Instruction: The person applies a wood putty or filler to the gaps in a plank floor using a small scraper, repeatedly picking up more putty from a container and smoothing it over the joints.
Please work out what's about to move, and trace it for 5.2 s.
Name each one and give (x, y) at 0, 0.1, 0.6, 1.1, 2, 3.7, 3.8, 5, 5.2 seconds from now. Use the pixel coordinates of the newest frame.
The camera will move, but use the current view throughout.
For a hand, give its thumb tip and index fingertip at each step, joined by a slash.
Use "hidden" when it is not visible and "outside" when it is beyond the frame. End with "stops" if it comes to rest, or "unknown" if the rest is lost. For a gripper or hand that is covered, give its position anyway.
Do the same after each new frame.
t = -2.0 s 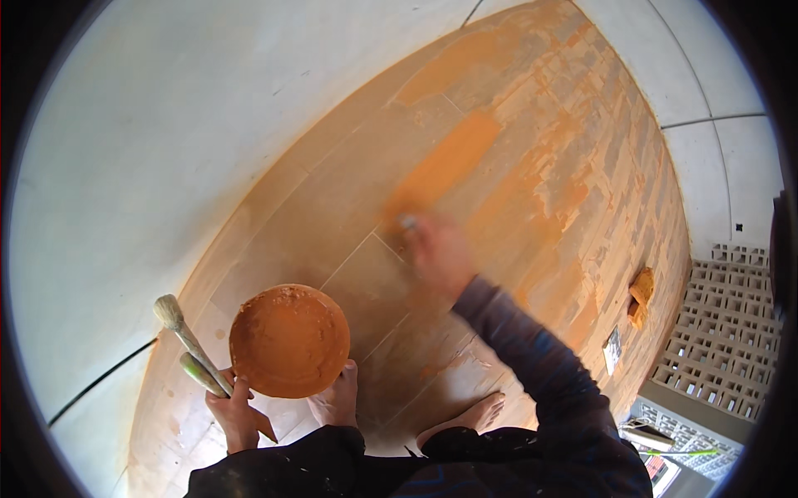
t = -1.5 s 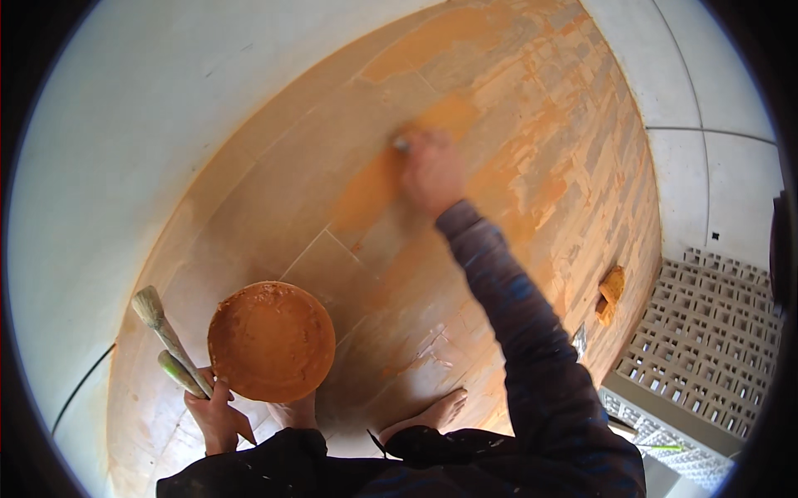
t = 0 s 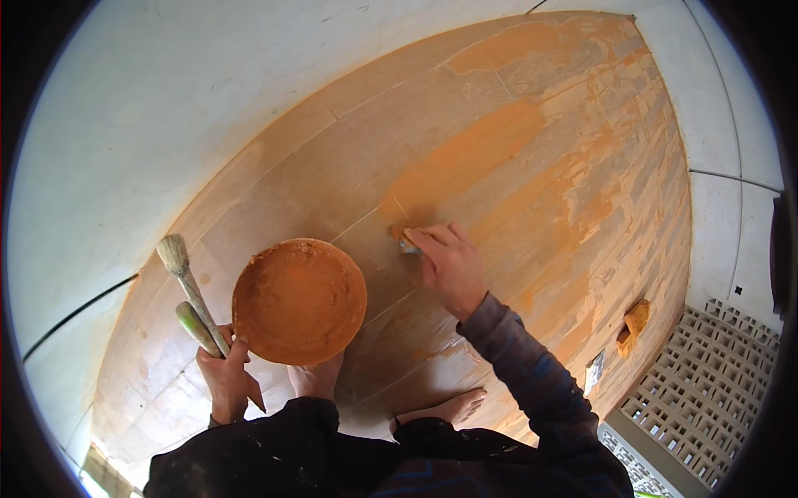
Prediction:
round tub of orange putty: (299, 301) (301, 299) (305, 296) (304, 291) (325, 288) (340, 295) (337, 290) (296, 278) (301, 276)
small putty-coated scraper: (404, 237) (411, 204) (418, 197) (472, 261) (337, 324) (410, 316) (426, 301) (439, 265) (458, 280)
wide paintbrush with pale bristles: (187, 279) (186, 275) (182, 281) (183, 282) (239, 233) (310, 231) (303, 230) (227, 228) (230, 226)
green-handled putty knife: (208, 345) (209, 342) (212, 344) (213, 346) (234, 292) (265, 274) (259, 275) (204, 280) (206, 277)
left hand: (241, 337)/(234, 344) (241, 334)/(234, 342) (246, 337)/(241, 344) (246, 335)/(241, 343) (263, 301)/(255, 298) (284, 283)/(272, 265) (277, 284)/(266, 266) (233, 284)/(224, 284) (235, 281)/(225, 281)
right hand: (429, 247)/(415, 222) (438, 223)/(423, 199) (440, 213)/(422, 196) (479, 276)/(471, 258) (358, 334)/(348, 315) (427, 319)/(415, 302) (438, 307)/(427, 290) (465, 281)/(448, 264) (474, 294)/(459, 279)

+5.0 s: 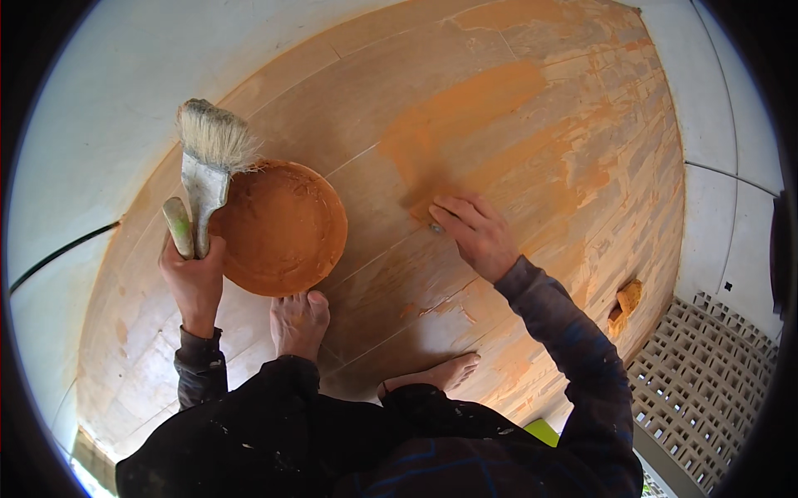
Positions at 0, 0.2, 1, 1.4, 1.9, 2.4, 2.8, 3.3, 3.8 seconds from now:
small putty-coated scraper: (430, 217) (450, 235) (415, 177) (403, 144) (380, 162) (456, 231) (521, 42) (460, 34) (496, 7)
wide paintbrush with pale bristles: (207, 174) (210, 172) (211, 169) (205, 170) (202, 175) (198, 179) (199, 190) (202, 199) (211, 198)
right hand: (458, 235)/(441, 215) (467, 251)/(452, 233) (442, 206)/(427, 182) (430, 172)/(415, 151) (414, 172)/(398, 164) (480, 241)/(468, 220) (522, 57)/(523, 51) (480, 44)/(475, 34) (499, 23)/(493, 15)

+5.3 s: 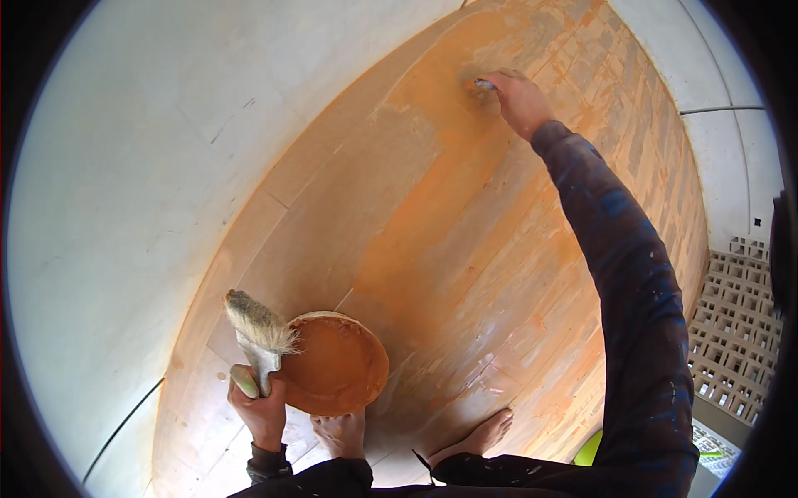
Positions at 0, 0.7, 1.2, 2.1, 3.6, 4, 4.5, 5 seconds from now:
small putty-coated scraper: (481, 85) (324, 181) (323, 196) (321, 195) (368, 158) (450, 64) (417, 86) (406, 130)
right hand: (499, 100)/(483, 90) (339, 179)/(340, 173) (337, 196)/(338, 183) (340, 206)/(334, 196) (388, 177)/(373, 158) (448, 82)/(440, 70) (416, 110)/(411, 95) (408, 151)/(404, 138)

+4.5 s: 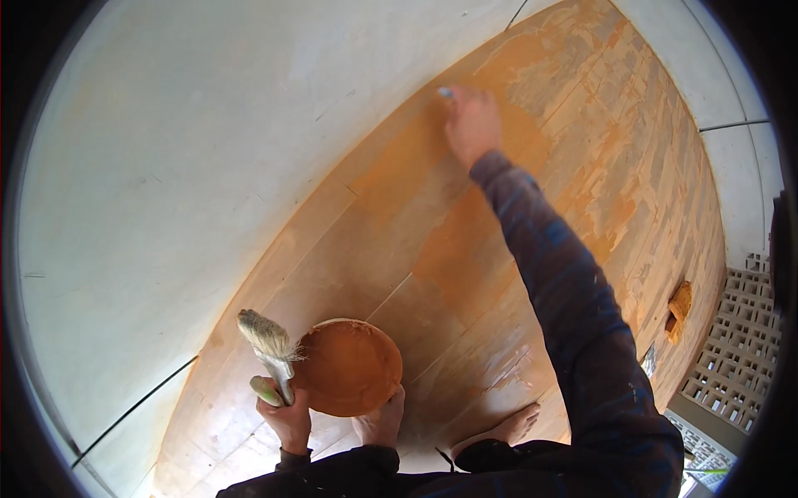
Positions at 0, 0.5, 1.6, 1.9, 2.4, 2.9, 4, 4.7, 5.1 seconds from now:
round tub of orange putty: (347, 367) (344, 368) (306, 390) (305, 407) (303, 399) (288, 414) stops
small putty-coated scraper: (446, 95) (436, 139) (368, 199) (335, 236) (283, 305) (265, 313) (282, 302) (390, 171) (353, 186)
wide paintbrush with pale bristles: (273, 356) (271, 357) (221, 400) (224, 412) (229, 400) (215, 400) (205, 414) stops
green-handled putty knife: (268, 392) (267, 394) (251, 436) (253, 444) (245, 428) (229, 427) (223, 440) stops
left hand: (294, 390)/(284, 393) (295, 389)/(286, 391) (264, 418)/(264, 426) (269, 426)/(268, 432) (269, 411)/(262, 416) (254, 413)/(247, 421) (245, 428)/(236, 435) stops
right hand: (445, 119)/(440, 104) (438, 160)/(434, 147) (383, 199)/(375, 185) (354, 233)/(346, 217) (308, 308)/(290, 287) (287, 314)/(276, 296) (303, 301)/(293, 288) (393, 197)/(382, 178) (354, 217)/(347, 199)

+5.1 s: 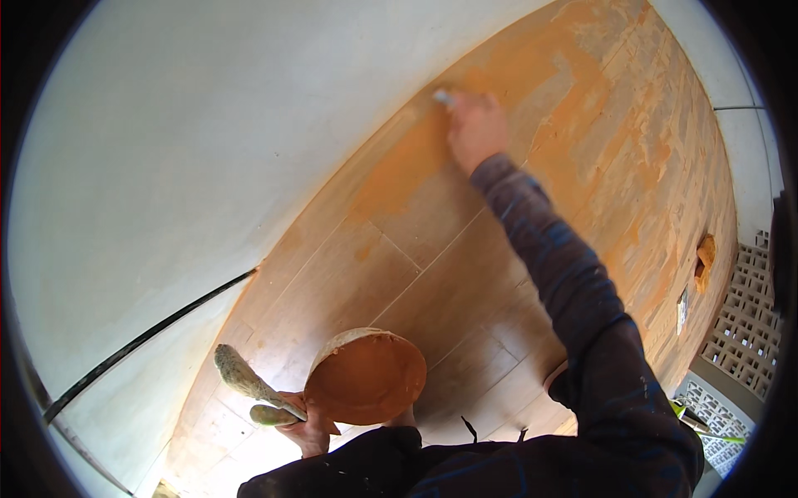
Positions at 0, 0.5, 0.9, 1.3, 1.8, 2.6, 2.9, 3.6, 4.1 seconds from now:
round tub of orange putty: (365, 377) (361, 378) (361, 376) (362, 376) (366, 375) (350, 371) (313, 378) (314, 402) (314, 402)
small putty-coated scraper: (443, 96) (493, 93) (431, 156) (347, 210) (346, 207) (487, 207) (448, 264) (452, 265) (462, 256)
wide paintbrush with pale bristles: (253, 385) (254, 377) (253, 379) (255, 380) (266, 374) (254, 375) (236, 400) (253, 425) (340, 243)
green-handled putty knife: (279, 417) (278, 411) (278, 413) (280, 414) (286, 410) (284, 408) (274, 426) (279, 458) (321, 285)
left hand: (310, 394)/(299, 407) (308, 393)/(297, 404) (309, 392)/(294, 403) (308, 394)/(296, 404) (313, 391)/(302, 398) (305, 393)/(301, 399) (286, 408)/(287, 408) (287, 440)/(273, 440) (322, 306)/(312, 290)
right hand: (443, 128)/(435, 109) (484, 118)/(480, 100) (432, 182)/(423, 163) (369, 220)/(350, 203) (375, 218)/(348, 204) (493, 237)/(484, 208) (463, 280)/(454, 255) (453, 278)/(450, 262) (466, 264)/(463, 248)

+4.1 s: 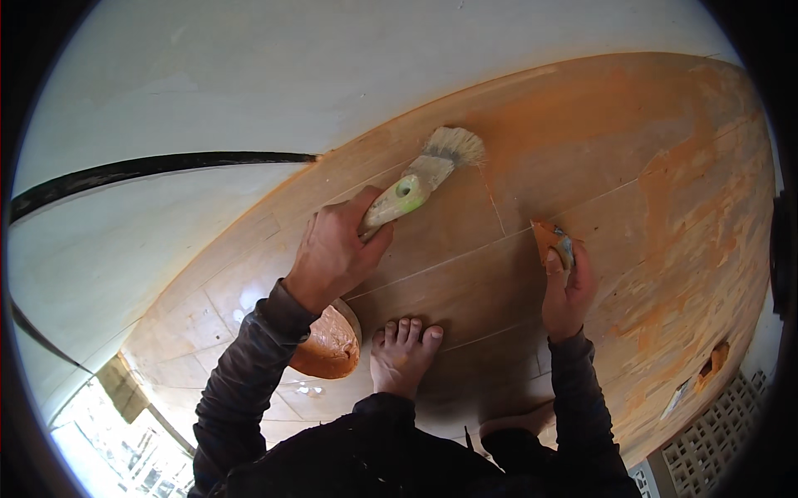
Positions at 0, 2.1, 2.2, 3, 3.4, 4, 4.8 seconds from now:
small putty-coated scraper: (552, 244) (574, 256) (572, 253) (323, 218) (485, 181) (633, 202) (612, 193)
wide paintbrush with pale bristles: (431, 168) (307, 352) stops
green-handled putty knife: (394, 203) (315, 205) (304, 213) (193, 337) (226, 326) (277, 325) (277, 329)
left hand: (383, 228)/(380, 204) (347, 188)/(348, 176) (337, 196)/(337, 184) (193, 331)/(192, 323) (237, 330)/(235, 325) (291, 338)/(277, 340) (330, 336)/(321, 326)
right hand: (553, 254)/(556, 236) (570, 267)/(576, 249) (569, 265)/(576, 247) (345, 235)/(334, 205) (487, 186)/(487, 169) (635, 223)/(641, 200) (603, 206)/(604, 197)

